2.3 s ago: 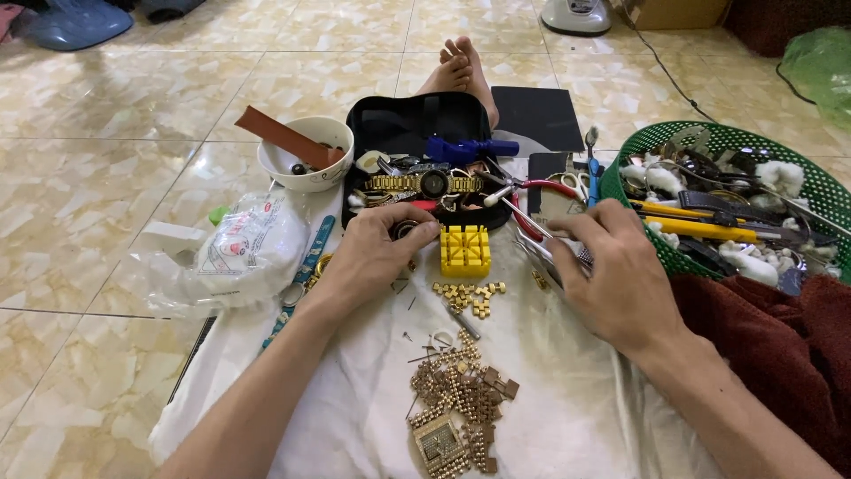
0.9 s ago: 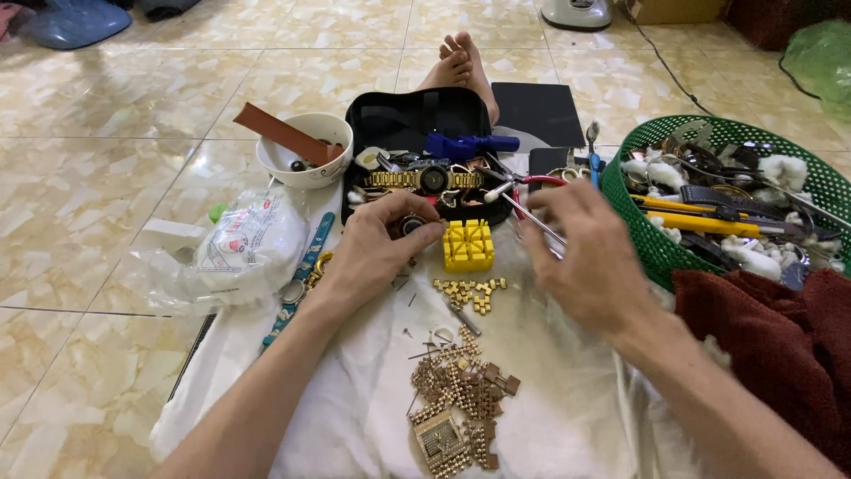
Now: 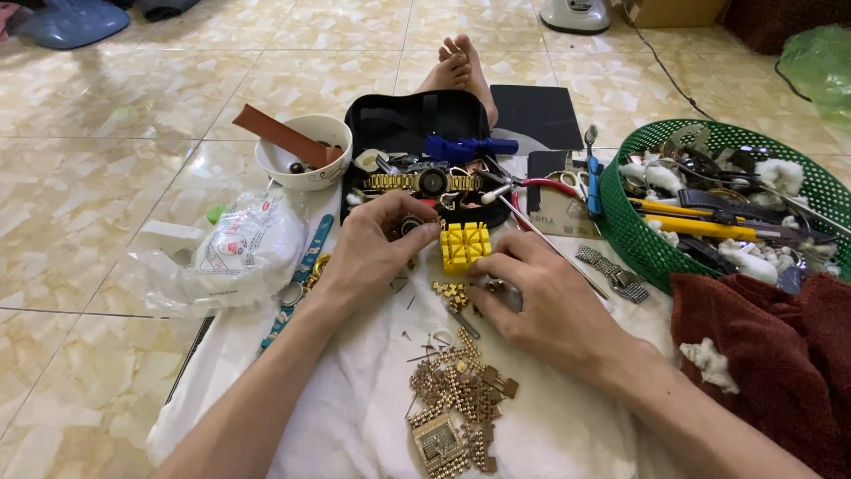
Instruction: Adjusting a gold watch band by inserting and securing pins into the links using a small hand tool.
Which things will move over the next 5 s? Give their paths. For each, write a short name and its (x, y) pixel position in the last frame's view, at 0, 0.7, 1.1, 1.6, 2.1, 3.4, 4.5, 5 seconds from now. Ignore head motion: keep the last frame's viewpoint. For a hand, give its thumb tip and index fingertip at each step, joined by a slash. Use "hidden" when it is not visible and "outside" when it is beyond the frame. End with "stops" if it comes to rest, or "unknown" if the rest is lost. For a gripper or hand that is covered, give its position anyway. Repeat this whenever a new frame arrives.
gold watch with blue dial: (411, 226) (417, 207) (420, 209) (425, 206) (418, 216) (419, 227) stops
left hand: (430, 231)/(436, 216) (434, 233)/(421, 175) (444, 223)/(428, 183) (436, 220)/(430, 183) (441, 225)/(425, 205) (451, 231)/(445, 216) (456, 234)/(447, 219) (459, 238)/(450, 220)
right hand: (473, 296)/(466, 275) (479, 288)/(476, 280) (486, 311)/(483, 291) (481, 301)/(473, 285) (471, 293)/(458, 283) (469, 221)/(460, 212) (468, 227)/(457, 217) (460, 228)/(456, 215)

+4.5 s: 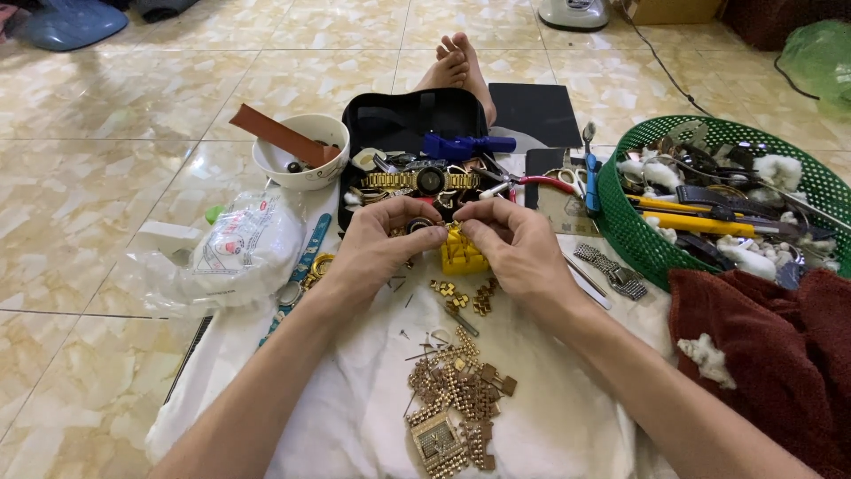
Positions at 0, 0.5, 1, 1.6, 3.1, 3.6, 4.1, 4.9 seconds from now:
left hand: (452, 232)/(443, 216) (456, 236)/(447, 217) (453, 237)/(444, 218) (449, 234)/(443, 213) (450, 242)/(448, 220) (453, 247)/(449, 221) stops
right hand: (465, 224)/(454, 215) (457, 225)/(453, 213) (457, 232)/(449, 220) (454, 253)/(441, 242) (484, 235)/(467, 221) (463, 232)/(456, 218) (459, 228)/(454, 217) (471, 237)/(461, 213)

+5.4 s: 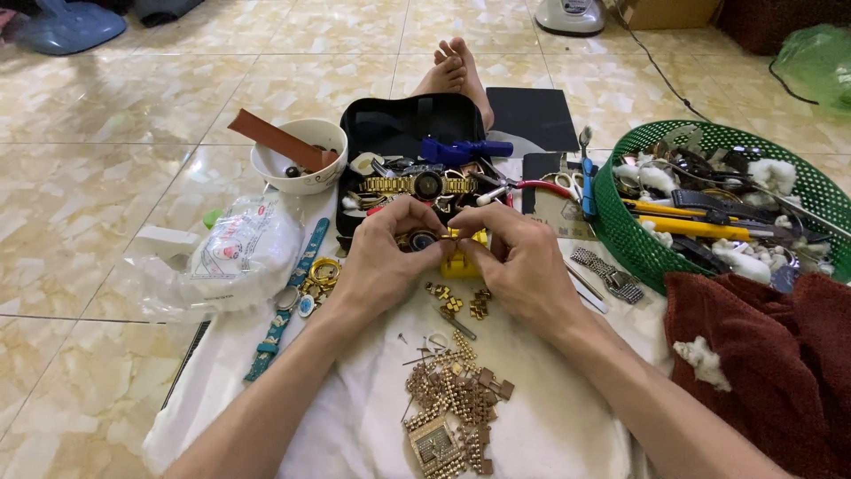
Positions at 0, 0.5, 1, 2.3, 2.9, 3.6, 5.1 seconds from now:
small metal hammer: (503, 201) (503, 201) (503, 201) (503, 201) (503, 201) (526, 230) (515, 223)
left hand: (449, 247)/(441, 227) (441, 246)/(443, 223) (450, 252)/(447, 231) (444, 251)/(444, 227) (447, 248)/(445, 220) (442, 244)/(438, 218) (431, 241)/(429, 213)
right hand: (467, 243)/(449, 223) (466, 244)/(446, 226) (466, 242)/(448, 227) (464, 243)/(446, 231) (464, 248)/(454, 217) (531, 247)/(538, 244) (542, 242)/(534, 233)

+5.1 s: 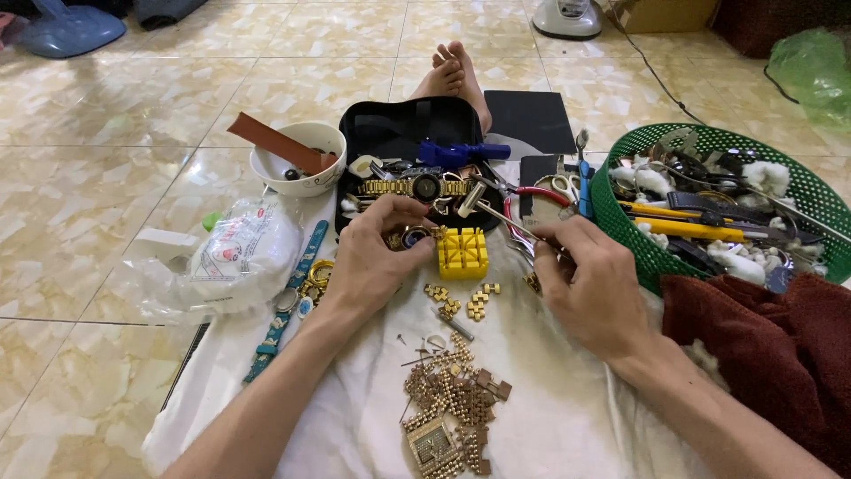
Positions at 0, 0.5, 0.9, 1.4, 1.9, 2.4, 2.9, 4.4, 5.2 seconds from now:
small metal hammer: (512, 225) (504, 227) (498, 231) (495, 227) (491, 227) (495, 223) (498, 218) (494, 223) (494, 225)
left hand: (429, 243)/(427, 215) (434, 245)/(434, 225) (438, 240)/(436, 226) (435, 240)/(435, 224) (435, 242)/(435, 225) (438, 243)/(432, 225) (440, 243)/(432, 227) stops

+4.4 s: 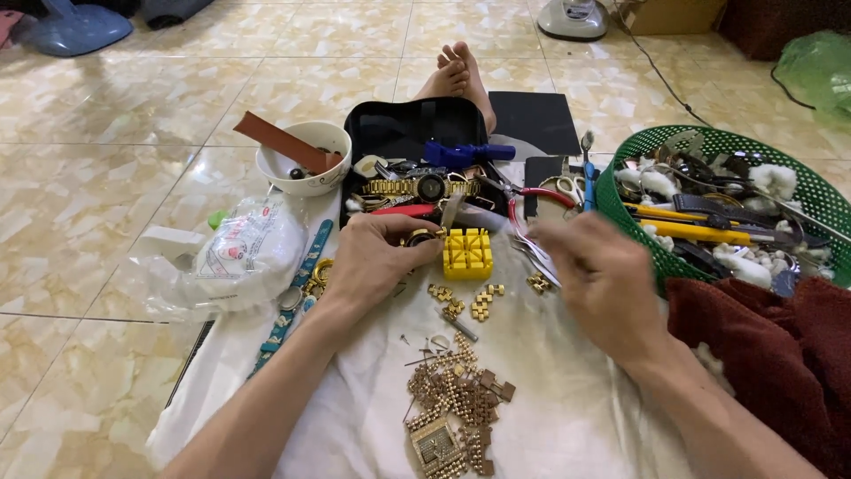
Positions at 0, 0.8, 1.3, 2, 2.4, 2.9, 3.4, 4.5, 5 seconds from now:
small metal hammer: (500, 224) (500, 226) (504, 214) (494, 237) (499, 232) (509, 203) (497, 233) (494, 238) (516, 204)
right hand: (538, 239)/(526, 242) (538, 242)/(524, 248) (546, 238)/(532, 235) (527, 252)/(516, 249) (537, 244)/(523, 237) (556, 230)/(543, 224) (535, 255)/(518, 257) (532, 258)/(513, 255) (557, 232)/(543, 227)

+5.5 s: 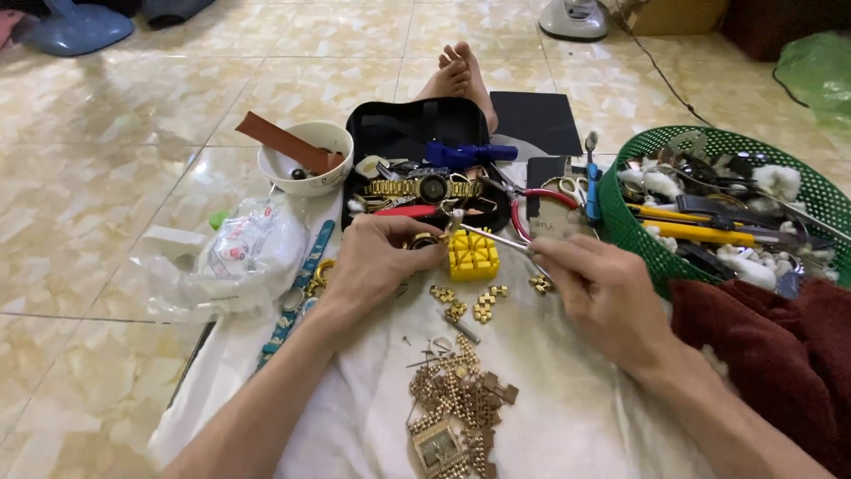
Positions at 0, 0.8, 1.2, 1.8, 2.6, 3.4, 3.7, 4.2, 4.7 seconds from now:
small metal hammer: (503, 239) (507, 233) (519, 204) (509, 221) (504, 239) (506, 239) (507, 233) (504, 234) (508, 219)
left hand: (454, 257)/(447, 243) (462, 251)/(450, 238) (459, 257)/(447, 242) (455, 260)/(444, 243) (451, 247)/(444, 233) (437, 235)/(441, 223) (448, 236)/(444, 228) stops
right hand: (536, 254)/(520, 253) (550, 258)/(532, 256) (554, 255)/(536, 254) (554, 248)/(542, 244) (541, 256)/(527, 251) (543, 256)/(529, 252) (544, 254)/(530, 250) (543, 260)/(524, 258) (548, 245)/(536, 237)

